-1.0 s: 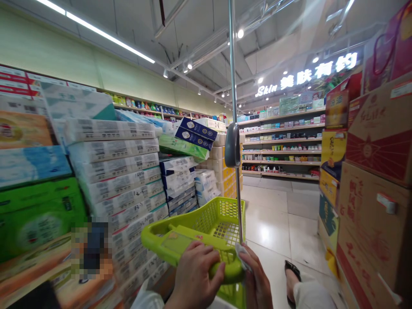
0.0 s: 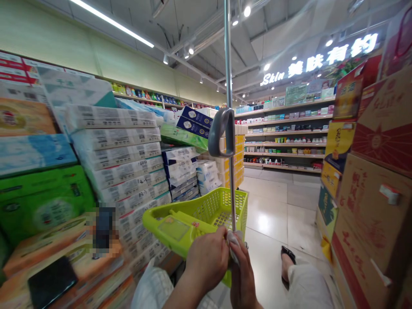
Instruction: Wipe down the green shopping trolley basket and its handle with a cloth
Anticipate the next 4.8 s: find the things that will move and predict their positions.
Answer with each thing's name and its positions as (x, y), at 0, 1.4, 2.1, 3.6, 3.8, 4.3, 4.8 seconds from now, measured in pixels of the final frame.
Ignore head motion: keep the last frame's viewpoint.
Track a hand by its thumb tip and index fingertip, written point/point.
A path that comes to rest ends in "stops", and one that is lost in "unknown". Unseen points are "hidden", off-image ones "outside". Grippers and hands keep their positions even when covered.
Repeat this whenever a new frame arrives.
green shopping trolley: (205, 220) (202, 224) (202, 223) (205, 228) (206, 227) (209, 243) (202, 249)
white cloth: (232, 244) (228, 179) (227, 178) (221, 212) (220, 220) (229, 158) (177, 137)
left hand: (223, 240)/(226, 243) (221, 245)/(226, 245) (219, 245)/(224, 246) (207, 245)/(213, 225) (213, 228)/(213, 200) (209, 190)/(192, 152) (192, 167)/(191, 140)
right hand: (231, 265)/(230, 247) (226, 184)/(233, 165) (223, 176)/(223, 169) (219, 221)/(216, 207) (218, 221)/(215, 208) (225, 156)/(219, 146) (185, 171)/(151, 161)

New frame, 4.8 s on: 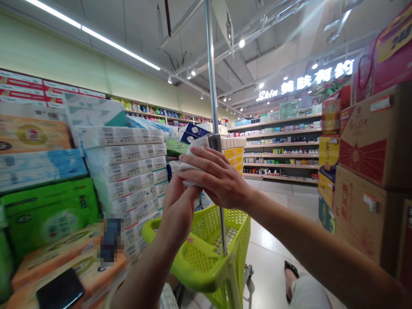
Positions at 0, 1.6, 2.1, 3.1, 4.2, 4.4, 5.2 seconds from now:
green shopping trolley: (211, 240) (211, 234) (204, 236) (213, 236) (231, 240) (234, 241) (238, 242)
white cloth: (193, 159) (219, 183) (215, 207) (209, 249) (216, 255) (217, 258) (219, 265)
left hand: (203, 180)/(202, 160) (204, 168)/(198, 156) (187, 171)/(182, 157) (203, 247)/(210, 233) unknown
right hand: (198, 183)/(176, 177) (217, 173)/(214, 176) unknown

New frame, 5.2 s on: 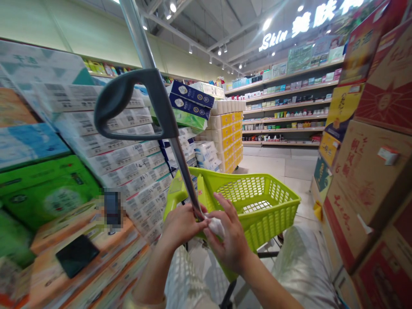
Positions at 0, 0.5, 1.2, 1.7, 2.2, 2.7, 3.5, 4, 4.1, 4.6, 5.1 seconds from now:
green shopping trolley: (235, 204) (230, 203) (227, 201) stops
white cloth: (216, 227) (211, 221) (212, 212) (222, 210) (222, 211) (216, 213) (215, 212) (217, 211) (214, 212) (213, 212) (217, 211)
left hand: (207, 220)/(205, 215) (202, 214)/(202, 213) (203, 210)/(202, 213) (202, 209)/(200, 212) (203, 210)/(200, 213) (203, 210)/(200, 213) (203, 210)/(199, 214) (203, 210)/(199, 213) (203, 210)/(199, 213) stops
right hand: (208, 227)/(206, 216) (208, 225)/(206, 212) (216, 213)/(211, 214) (224, 217)/(219, 211) (226, 220)/(219, 211) (220, 221)/(213, 212) (219, 222)/(212, 212) (222, 213)/(216, 214) (218, 214)/(212, 216) (216, 214)/(211, 215) (221, 214)/(214, 211)

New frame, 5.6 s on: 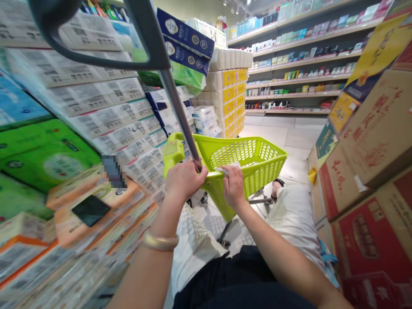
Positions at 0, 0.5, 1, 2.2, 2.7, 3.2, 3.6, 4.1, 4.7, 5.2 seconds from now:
white cloth: (227, 168) (225, 168) (218, 170) (225, 168) (222, 169) (222, 168) (223, 169) (229, 169) (229, 170) (244, 169)
left hand: (204, 167)/(200, 170) (204, 166)/(200, 170) (203, 167)/(199, 169) (202, 168)/(197, 170) (201, 168)/(196, 169) (201, 167)/(195, 168) (212, 180)/(222, 161) (219, 178)/(222, 163) (215, 178)/(218, 170) (213, 179)/(218, 170)
right hand: (225, 178)/(218, 169) (223, 179)/(216, 169) (220, 186)/(211, 177) (228, 177)/(220, 169) (228, 177)/(220, 169) (227, 177)/(219, 169) (221, 184)/(215, 177) (221, 181)/(216, 176) (226, 181)/(218, 177) (240, 177)/(235, 172)

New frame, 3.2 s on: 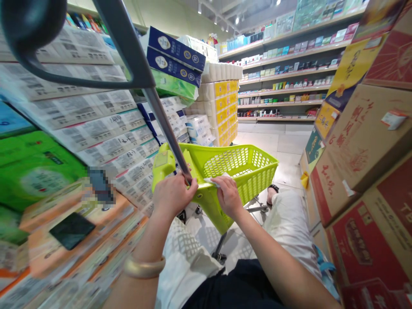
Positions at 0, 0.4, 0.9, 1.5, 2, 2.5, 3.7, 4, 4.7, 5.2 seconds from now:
white cloth: (216, 179) (216, 179) (223, 179) (223, 180) (237, 178) (225, 190) (220, 199) (238, 184) (239, 182) (228, 178)
left hand: (193, 179)/(188, 179) (205, 192)/(214, 173) (212, 189)/(215, 173) (208, 189)/(212, 181) (206, 190)/(211, 181) (206, 191)/(211, 180) (202, 193)/(208, 181) stops
right hand: (221, 187)/(212, 180) (215, 196)/(208, 189) (215, 192)/(209, 186) (220, 191)/(212, 187) (234, 186)/(228, 182) (223, 197)/(219, 195) (218, 206)/(213, 208) (234, 190)/(232, 187) (234, 192)/(229, 189) (230, 188)/(225, 180)

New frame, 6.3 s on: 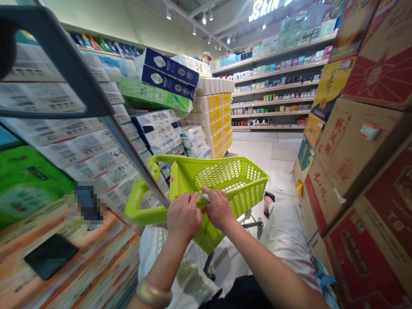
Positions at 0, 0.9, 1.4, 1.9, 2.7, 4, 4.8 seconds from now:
white cloth: (205, 197) (224, 192) (220, 197) (220, 198) hidden (216, 199) (214, 200)
left hand: (193, 208)/(197, 196) (196, 203)/(195, 203) (200, 200)/(197, 204) stops
right hand: (210, 203)/(202, 193) (220, 198)/(215, 196) (218, 200)/(212, 199) (220, 201)/(214, 200) (206, 207)/(199, 204) (218, 203)/(210, 200) (217, 204)/(209, 200)

